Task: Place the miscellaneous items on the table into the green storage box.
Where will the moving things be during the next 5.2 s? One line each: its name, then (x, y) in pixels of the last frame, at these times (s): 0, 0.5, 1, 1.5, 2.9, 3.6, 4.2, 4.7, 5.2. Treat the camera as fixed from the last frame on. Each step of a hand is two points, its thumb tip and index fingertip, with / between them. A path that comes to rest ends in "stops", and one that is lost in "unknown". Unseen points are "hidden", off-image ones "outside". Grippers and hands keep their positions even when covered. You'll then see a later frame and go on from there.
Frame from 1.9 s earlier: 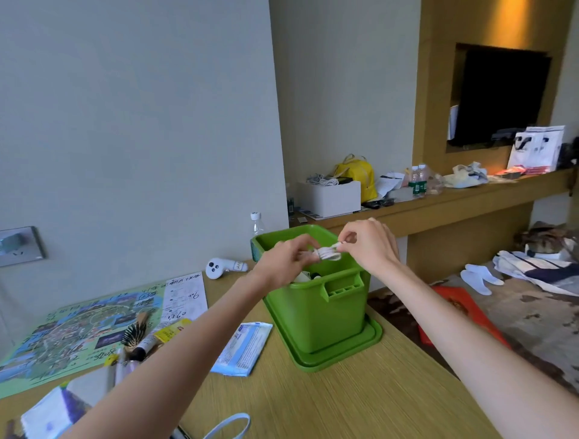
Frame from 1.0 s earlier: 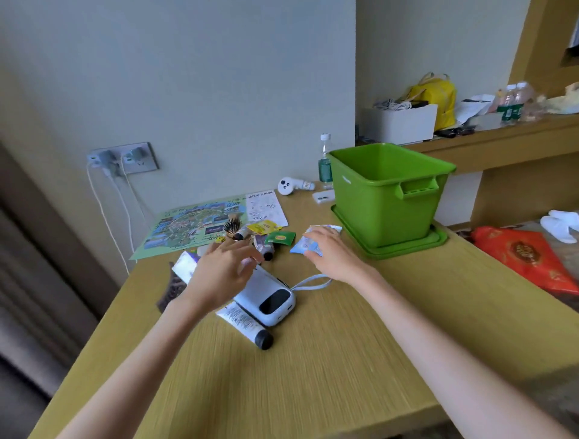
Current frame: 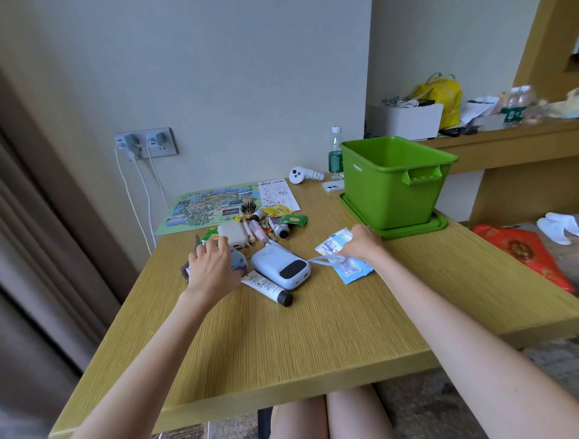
blue wet wipes packet: (344, 255) (296, 188) (265, 293) (272, 317) (390, 157) (398, 187) (385, 188) stops
purple and white tissue pack: (232, 261) (214, 249) (164, 271) (182, 287) (326, 191) (361, 185) (386, 149) (394, 159) (399, 163)
white tube with black cap: (268, 288) (268, 288) (257, 286) (247, 285) (378, 110) hidden hidden hidden hidden
brown hair claw clip: (187, 267) (187, 267) (187, 267) (205, 256) (343, 131) (355, 140) hidden hidden hidden
left hand: (243, 269)/(224, 242) (221, 234)/(199, 228) (149, 243)/(171, 255) (186, 252)/(168, 260) (328, 141)/(327, 150) (353, 134)/(354, 138) (373, 100)/(374, 118) (356, 120)/(358, 126) (253, 215)/(255, 218)
right hand: (345, 252)/(350, 244) (305, 194)/(312, 187) (246, 246)/(261, 267) (245, 295)/(260, 281) (371, 112)/(389, 124) (396, 139)/(404, 142) (419, 148)/(413, 140) (396, 146)/(386, 138) (304, 194)/(295, 192)

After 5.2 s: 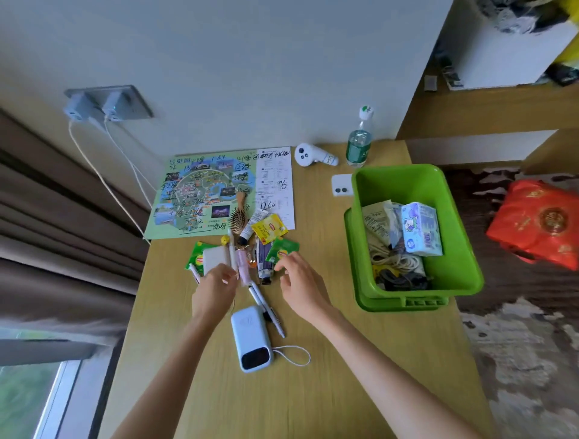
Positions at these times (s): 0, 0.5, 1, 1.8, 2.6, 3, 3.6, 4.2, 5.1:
purple and white tissue pack: (421, 229) (421, 229) (421, 229) (421, 229) (421, 229) (421, 229) (421, 229) (421, 229) (410, 216)
white pen: (270, 312) (266, 301) (282, 307) (282, 238) (281, 235) (275, 222) (284, 220) (328, 177) hidden
white cosmetic stick with dark tip: (258, 302) (258, 302) (266, 315) hidden hidden hidden hidden hidden hidden
pink cosmetic tube: (243, 266) (243, 266) (243, 266) hidden (245, 243) (234, 210) (259, 205) (284, 200) (351, 192)
small white tube with dark cap: (251, 227) (251, 227) (251, 227) (251, 227) (251, 227) (251, 227) (258, 226) (288, 224) (352, 221)
green tea bag: (282, 250) (282, 250) (282, 250) (280, 251) (285, 244) (272, 231) (282, 234) (315, 188) (384, 221)
yellow tea bag: (269, 228) (269, 228) (269, 228) (269, 228) (269, 228) (262, 227) (271, 231) (310, 172) (397, 215)
left hand: (232, 276)/(235, 274) (233, 300)/(232, 300) (257, 293)/(249, 298) (240, 253)/(228, 257) (244, 247)/(230, 248) (239, 204)/(227, 220) (263, 226)/(247, 226) (282, 203)/(267, 209) (364, 194)/(342, 211)
right hand: (285, 274)/(277, 267) (275, 311)/(276, 303) (289, 312)/(295, 303) (280, 259)/(284, 241) (280, 247)/(285, 243) (266, 234)/(271, 222) (276, 231)/(281, 216) (313, 185)/(328, 191) (412, 217)/(410, 201)

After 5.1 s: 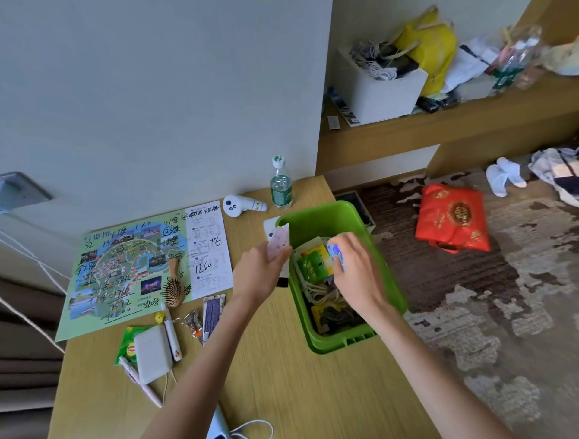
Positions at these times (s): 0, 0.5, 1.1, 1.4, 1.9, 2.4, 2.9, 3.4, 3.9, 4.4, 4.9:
purple and white tissue pack: (336, 253) (348, 261) stops
pink cosmetic tube: (279, 241) (296, 247) (315, 255) (325, 258) stops
small white tube with dark cap: (284, 272) (291, 273) (299, 274) (303, 274) hidden hidden hidden hidden hidden hidden hidden
floral hand cream tube: (212, 318) (212, 318) (212, 318) (212, 318) (212, 318) (247, 338) (242, 329) (249, 331) (232, 334) (213, 332) (179, 312)
key with orange keychain: (193, 324) (193, 324) (193, 324) (193, 324) (193, 324) (193, 324) (193, 324) (193, 324) (193, 324) (164, 330) (88, 366)
small yellow ball charm: (160, 317) (160, 317) (160, 317) (160, 317) (160, 317) (160, 317) (160, 317) (158, 323) (156, 330) (154, 338) hidden
left hand: (288, 245)/(271, 265) (327, 236)/(303, 242) (225, 305)/(226, 307) (207, 365)/(197, 363) (211, 385)/(194, 386) (219, 364)/(202, 360) (190, 333)/(186, 327) (178, 317)/(181, 312) (184, 318)/(176, 316) (156, 314)/(166, 325) (90, 321)/(98, 339)
right hand: (336, 256)/(331, 242) (363, 279)/(373, 238) (300, 298)/(294, 268) (251, 354)/(236, 334) (218, 366)/(203, 341) (254, 364)/(256, 358) (238, 350)/(250, 328) (226, 338)/(234, 329) (210, 343)/(215, 336) (195, 341)/(195, 337) (171, 330)/(177, 328)

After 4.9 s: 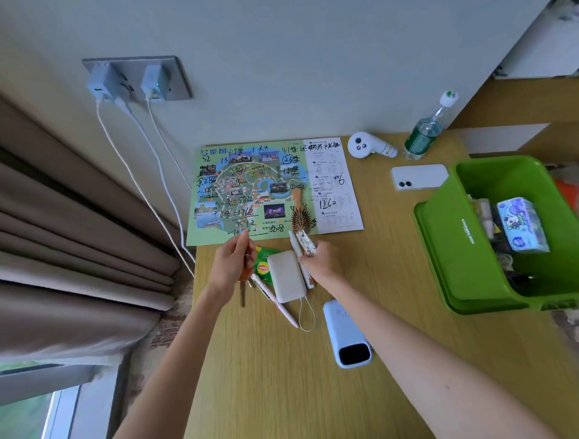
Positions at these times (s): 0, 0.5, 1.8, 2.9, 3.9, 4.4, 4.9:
purple and white tissue pack: (522, 225) (522, 225) (522, 225) (522, 225) (514, 207) (521, 226) (521, 226)
floral hand cream tube: (307, 243) (308, 246) (322, 240) (490, 245) (469, 210) stops
key with orange keychain: (245, 273) hidden (240, 288) (439, 265) (454, 247) hidden hidden
white pen with red mark: (300, 258) (299, 247) (316, 244) (513, 253) hidden hidden hidden
green tea bag: (263, 265) (263, 267) (265, 257) (482, 215) (498, 201) (510, 219) hidden
small white power bank: (287, 276) (287, 276) (309, 267) (513, 280) stops
left hand: (247, 231)/(254, 251) (264, 257)/(242, 253) (253, 251)/(250, 255) (459, 204)/(456, 217) (479, 186)/(474, 198) (508, 192)/(492, 201) (533, 183)/(519, 178)
right hand: (302, 258)/(307, 258) (305, 265)/(314, 258) (300, 269)/(321, 259) (523, 282)/(503, 240) (526, 204)/(531, 191) (561, 248)/outside (559, 249)/outside

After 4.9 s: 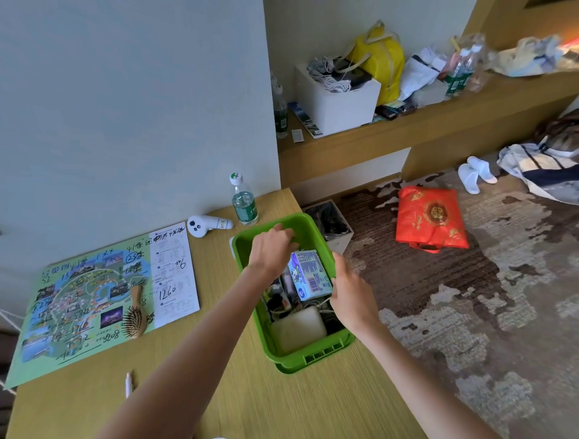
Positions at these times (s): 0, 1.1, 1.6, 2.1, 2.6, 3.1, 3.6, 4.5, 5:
light blue power bank: (174, 438) (174, 438) (174, 438) (173, 433) (172, 423) (165, 319) (152, 246) (266, 328) (282, 341)
pink pen: (128, 386) (128, 386) (128, 386) (135, 395) (142, 380) (132, 292) (144, 295) (224, 250) (274, 242)
wooden hairbrush: (135, 317) (135, 317) (135, 317) (135, 317) (135, 317) (135, 317) (141, 304) (220, 268) (274, 261)
left hand: (296, 238)/(292, 234) (161, 410)/(169, 402) outside/(152, 430) (125, 426)/(122, 414) (129, 403)/(116, 407) (111, 312)/(109, 311) (156, 312)/(127, 314) (234, 276)/(215, 277) (283, 269)/(260, 260)
right hand: (332, 289)/(336, 250) (234, 365)/(215, 349) (183, 432)/(191, 409) outside/(185, 394) outside/(187, 400) (173, 331)/(195, 299) (176, 252)/(204, 229) (301, 341)/(280, 301) (332, 292)/(329, 267)

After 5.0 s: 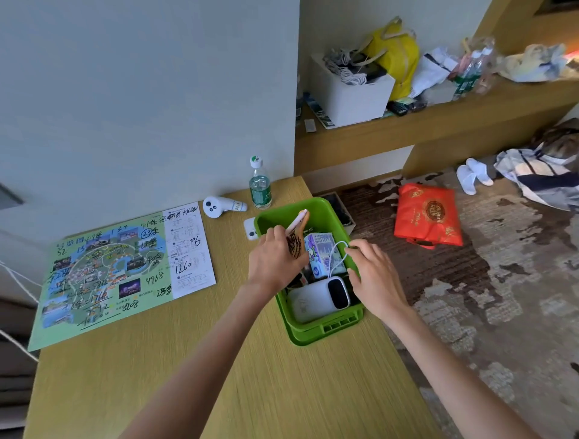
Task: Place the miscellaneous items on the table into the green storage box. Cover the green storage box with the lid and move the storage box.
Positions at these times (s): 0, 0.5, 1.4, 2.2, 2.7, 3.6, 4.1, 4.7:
pink pen: (295, 223) (302, 237) (197, 299) (197, 299) (197, 299) (197, 299) hidden hidden
wooden hairbrush: (297, 239) (299, 244) (196, 323) (196, 323) (196, 323) (196, 323) hidden hidden
green storage box: (309, 267) (309, 267) (292, 262) (190, 371) (179, 392) outside stops
green box lid: (317, 336) (317, 336) (317, 336) (317, 336) (317, 336) (258, 256) (198, 292) (200, 334)
left hand: (306, 247)/(284, 238) (296, 235)/(285, 238) (243, 253)/(238, 247) (155, 327)/(151, 322) (153, 327)/(150, 321) (159, 326)/(145, 318) (143, 298)/(155, 313) (150, 338)/(146, 343)
right hand: (350, 270)/(347, 248) (352, 275)/(347, 249) (333, 258)/(332, 243) (253, 319)/(251, 317) (280, 337)/(290, 328) (308, 249)/(300, 256) (277, 289)/(258, 296) (257, 333)/(277, 352)

